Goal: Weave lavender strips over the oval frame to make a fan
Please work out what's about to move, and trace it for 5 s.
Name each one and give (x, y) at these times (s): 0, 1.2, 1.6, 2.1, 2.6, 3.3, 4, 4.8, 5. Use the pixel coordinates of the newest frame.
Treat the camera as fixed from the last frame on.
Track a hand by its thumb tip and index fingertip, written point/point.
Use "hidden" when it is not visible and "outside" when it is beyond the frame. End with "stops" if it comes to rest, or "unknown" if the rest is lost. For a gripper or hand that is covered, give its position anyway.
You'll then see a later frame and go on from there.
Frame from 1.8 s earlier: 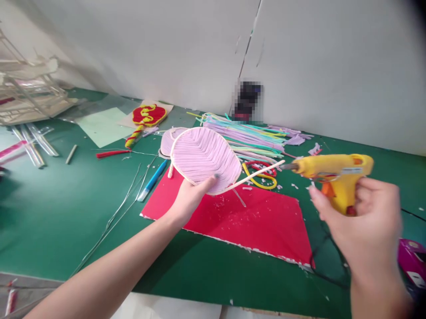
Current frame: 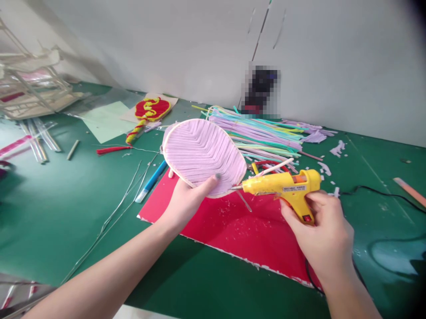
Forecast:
lavender oval woven fan with cream trim: (204, 158) (204, 158) (201, 155) (201, 154) (194, 150) (227, 177) (224, 186) stops
yellow hot glue gun: (290, 189) (295, 189) (295, 188) (300, 185) (303, 185) stops
left hand: (220, 175)/(214, 162) (221, 176)/(215, 163) (222, 176)/(217, 164) (221, 176)/(216, 163) (214, 172)/(210, 158) (238, 195)/(235, 186) (236, 213)/(234, 215) (230, 214)/(237, 215) (231, 214)/(237, 215)
right hand: (282, 205)/(299, 198) (285, 205)/(301, 201) (286, 204)/(302, 201) (283, 201)/(310, 193) unknown

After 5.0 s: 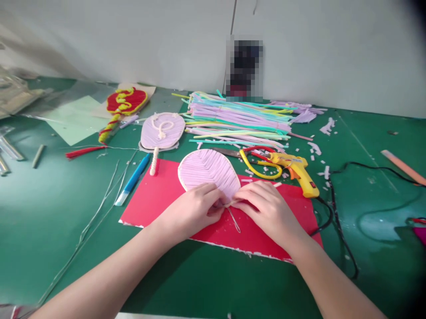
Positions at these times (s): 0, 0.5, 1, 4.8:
lavender oval woven fan with cream trim: (209, 176) (208, 175) (206, 178) (205, 185)
left hand: (219, 207)/(226, 207) (217, 207)/(224, 208) (215, 207)/(222, 206) outside
right hand: (238, 201)/(235, 202) (233, 203)/(230, 203) (230, 207)/(227, 200) (227, 207)/(226, 201)

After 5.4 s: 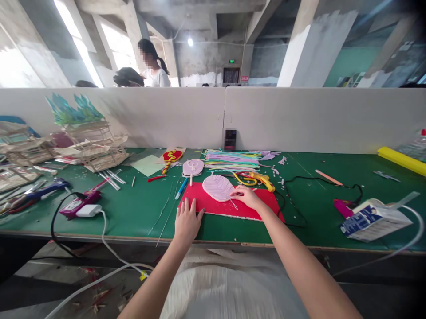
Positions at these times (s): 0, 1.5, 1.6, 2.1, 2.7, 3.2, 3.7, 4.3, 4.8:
left hand: (202, 209)/(194, 199) (199, 188)/(199, 184) (199, 188)/(199, 185) (198, 190)/(198, 186) (198, 187)/(199, 185) (201, 186)/(203, 188) (202, 188)/(207, 185) stops

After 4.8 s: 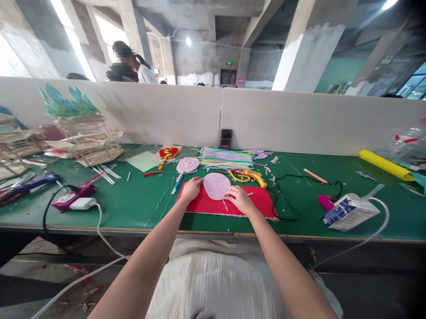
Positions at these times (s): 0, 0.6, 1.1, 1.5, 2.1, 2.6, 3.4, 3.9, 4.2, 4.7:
left hand: (197, 184)/(204, 179) (212, 190)/(215, 190) (219, 198)/(221, 197) (218, 198)/(220, 197) (219, 199)/(220, 198) (219, 198)/(219, 195) (218, 198)/(219, 196) (218, 198)/(220, 196) (215, 196)/(218, 194) (218, 199)/(220, 198)

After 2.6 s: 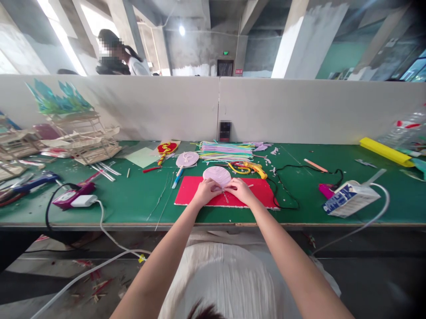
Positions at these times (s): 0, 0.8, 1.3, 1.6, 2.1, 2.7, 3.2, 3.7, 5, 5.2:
left hand: (220, 190)/(220, 188) (219, 191)/(220, 188) (219, 191)/(220, 188) (216, 189)/(219, 187) (219, 191)/(220, 191) (218, 191)/(219, 192) (221, 200)/(222, 189) (217, 197)/(216, 185) (220, 193)/(222, 193) (220, 192)/(220, 193)

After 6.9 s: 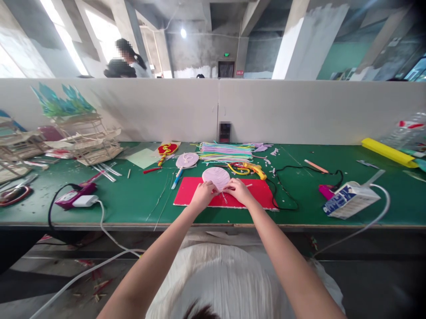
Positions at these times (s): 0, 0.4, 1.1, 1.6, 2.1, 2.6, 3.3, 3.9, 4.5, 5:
left hand: (217, 193)/(217, 193) (219, 195)/(220, 195) (217, 193)/(218, 194) (210, 185)/(211, 187) (187, 176)/(188, 177) (192, 172)/(194, 176) (217, 187)/(219, 188) (217, 192)/(218, 190) (217, 192)/(218, 190) (215, 190)/(217, 189)

